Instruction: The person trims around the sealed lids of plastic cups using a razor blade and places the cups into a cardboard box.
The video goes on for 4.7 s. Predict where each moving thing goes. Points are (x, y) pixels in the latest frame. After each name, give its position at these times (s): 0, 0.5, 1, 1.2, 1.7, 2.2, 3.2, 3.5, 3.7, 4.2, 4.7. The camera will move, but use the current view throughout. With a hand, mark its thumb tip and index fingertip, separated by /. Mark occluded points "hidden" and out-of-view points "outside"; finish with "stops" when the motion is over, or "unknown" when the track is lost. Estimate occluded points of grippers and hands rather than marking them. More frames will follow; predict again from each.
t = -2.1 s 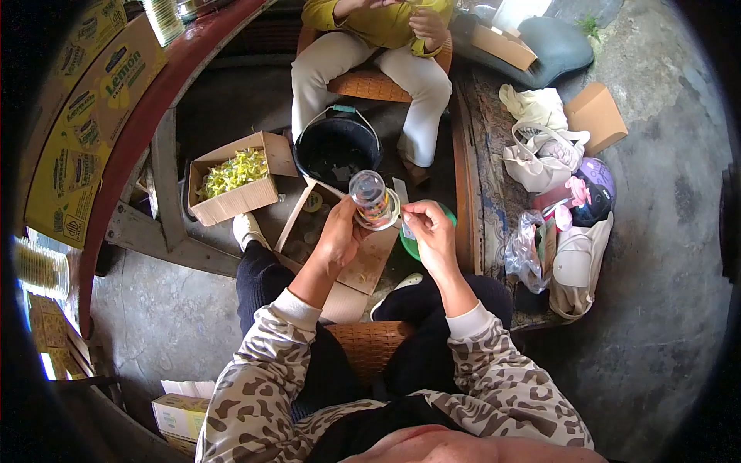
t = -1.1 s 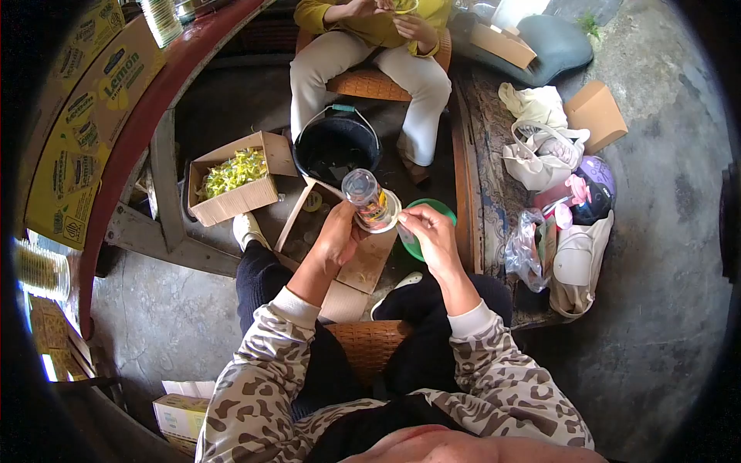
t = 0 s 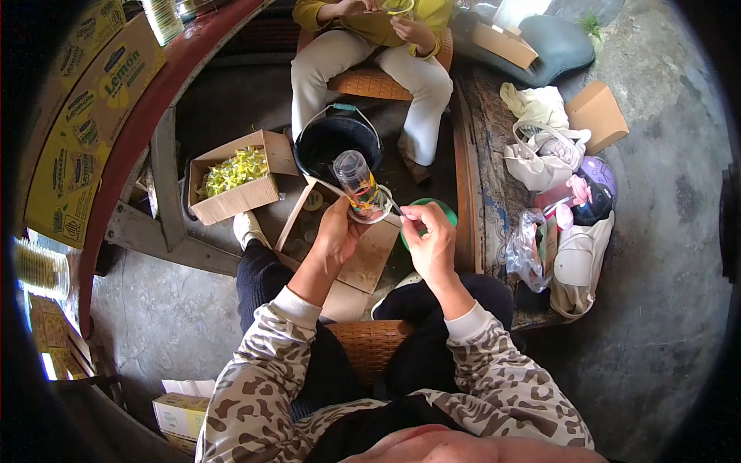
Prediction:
clear plastic cup with yellow label: (361, 186) (361, 186) (362, 187) (361, 186) (359, 187) (360, 187) (378, 199) (367, 194) (365, 192) (384, 208) (367, 198)
left hand: (344, 193)/(366, 189) (342, 194)/(365, 190) (347, 193)/(368, 191) (350, 194)/(368, 193) (350, 206)/(367, 204) (350, 203)/(366, 199) (367, 205)/(385, 206) (353, 199)/(375, 197) (353, 198)/(373, 197) (377, 211)/(392, 213) (360, 198)/(379, 198)

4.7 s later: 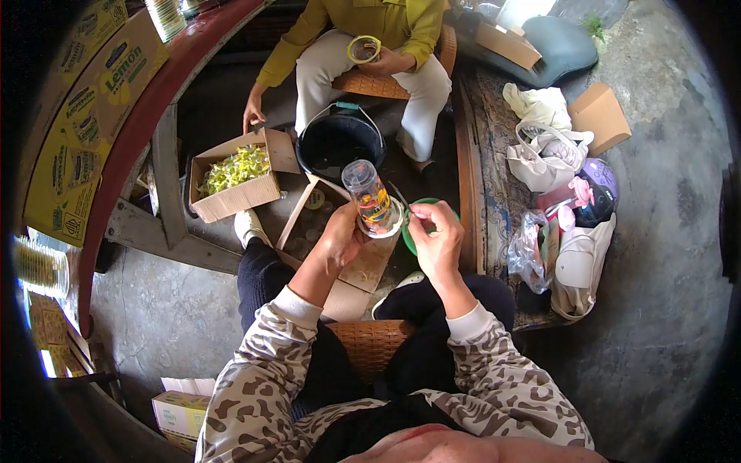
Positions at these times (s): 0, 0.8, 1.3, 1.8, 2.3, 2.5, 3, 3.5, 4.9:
clear plastic cup with yellow label: (370, 198) (367, 194) (371, 194) (367, 192) (368, 194) (367, 193) (378, 207) (385, 213) (372, 193)
razor blade: (398, 194) (398, 197) (396, 202) (398, 197) (398, 200) (406, 192) (400, 196) (404, 209) (404, 193)

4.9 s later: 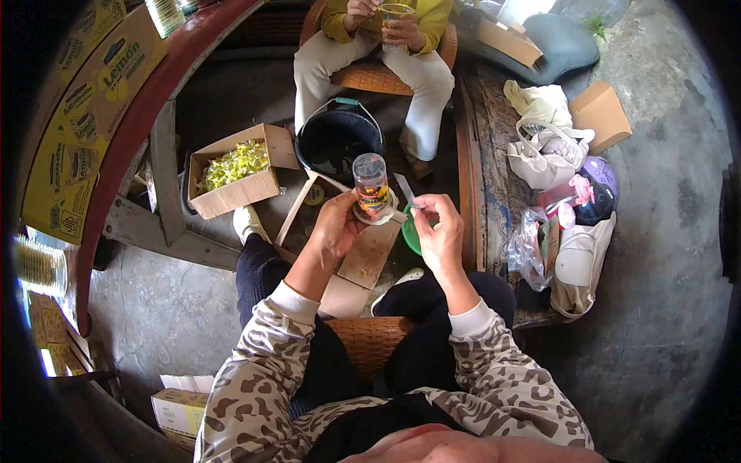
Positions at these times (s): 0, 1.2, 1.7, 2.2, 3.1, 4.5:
razor blade: (404, 189) (396, 203) (404, 189) (398, 198) (396, 202) (404, 207)
left hand: (355, 187)/(372, 186) (359, 199)/(375, 198) (363, 197)/(381, 197) (350, 189)/(370, 188) (360, 198)/(373, 196) (363, 201)/(380, 201)

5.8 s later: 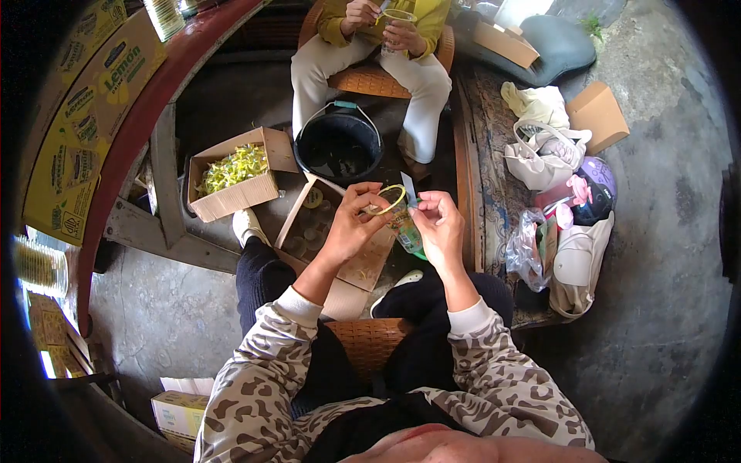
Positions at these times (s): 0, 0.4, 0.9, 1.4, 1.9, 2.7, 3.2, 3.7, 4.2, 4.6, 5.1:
clear plastic cup with yellow label: (396, 216) (392, 209) (384, 202) (385, 204) (385, 205) (377, 213) (366, 214) (365, 233) (369, 239) (354, 230) (362, 229)
razor blade: (409, 190) (411, 189) (410, 190) (411, 190) (410, 192) (412, 191) (410, 190) (411, 194) (408, 197) (404, 200) (399, 201)
left hand: (390, 216)/(387, 207) (396, 220)/(375, 180) (391, 222)/(374, 176) (390, 223)/(374, 177) (393, 225)/(374, 178) (379, 203)/(367, 177) (362, 192)/(358, 175) (364, 214)/(360, 196) (357, 218)/(365, 192) (334, 197)/(366, 198) (345, 197)/(364, 194)

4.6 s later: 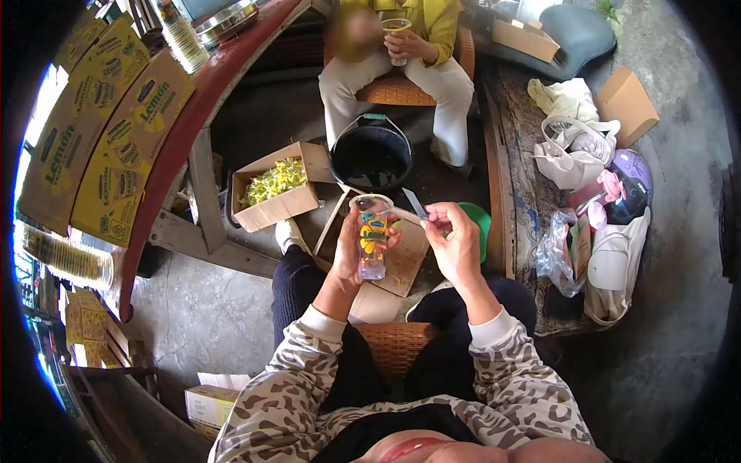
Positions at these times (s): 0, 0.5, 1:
clear plastic cup with yellow label: (372, 235) (380, 234) (379, 209)
left hand: (351, 206)/(384, 205) (360, 205)/(382, 202) (389, 227)/(361, 186)

